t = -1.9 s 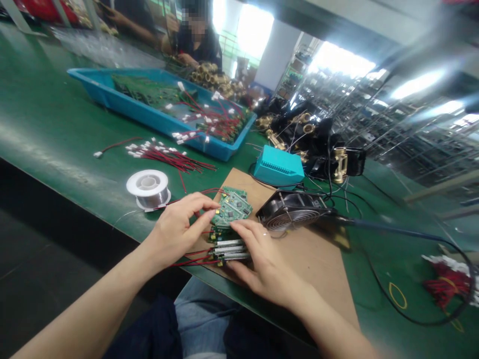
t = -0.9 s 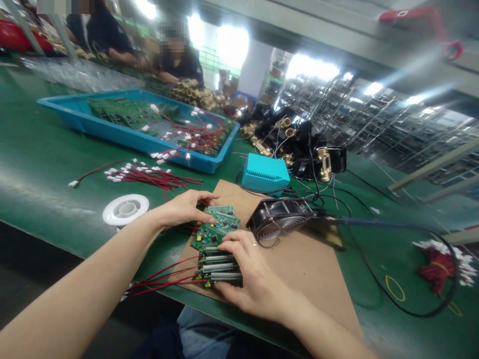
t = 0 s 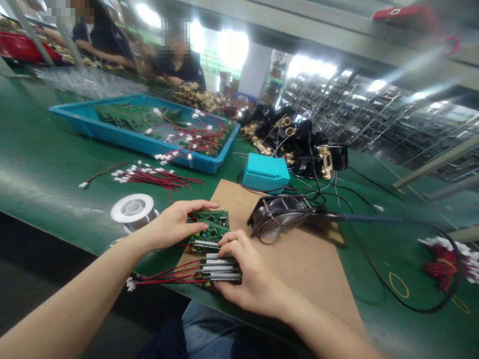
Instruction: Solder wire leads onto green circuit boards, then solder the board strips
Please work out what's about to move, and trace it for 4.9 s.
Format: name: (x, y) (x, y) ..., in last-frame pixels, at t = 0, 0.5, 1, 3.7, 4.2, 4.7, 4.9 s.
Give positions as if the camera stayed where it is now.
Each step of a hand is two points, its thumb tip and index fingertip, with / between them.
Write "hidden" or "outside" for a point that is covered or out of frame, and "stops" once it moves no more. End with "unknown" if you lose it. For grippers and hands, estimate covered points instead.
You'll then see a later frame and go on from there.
bunch of green circuit boards with red wire leads: (215, 249) (224, 251) (223, 258) (210, 124) (210, 124) (213, 126) (209, 119)
left hand: (210, 225)/(219, 208) (212, 263)/(222, 226) (220, 284)/(230, 224) unknown
right hand: (219, 279)/(218, 263) (225, 273)/(229, 246) (228, 274)/(231, 245) (206, 125)/(208, 122) (203, 125)/(204, 124) (209, 128)/(210, 125) (204, 116)/(204, 113)

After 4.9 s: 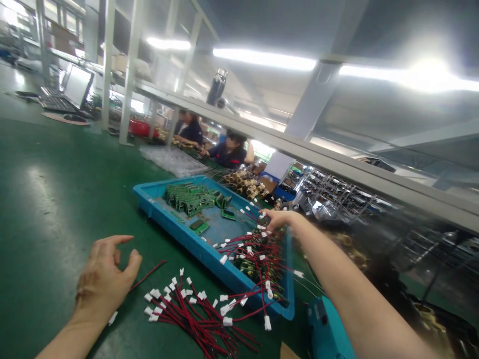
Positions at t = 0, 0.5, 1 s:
left hand: (135, 248)/(131, 238) (134, 225)/(133, 229) (133, 224)/(137, 226)
right hand: (260, 220)/(259, 215) (219, 210)/(220, 206) (192, 224)/(192, 217)

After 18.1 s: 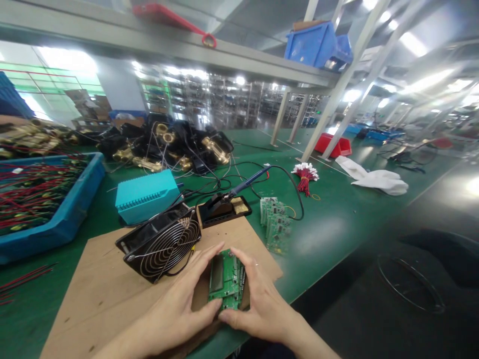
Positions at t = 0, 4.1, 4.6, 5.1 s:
short stack of green circuit boards: (227, 280) hidden hidden (229, 268)

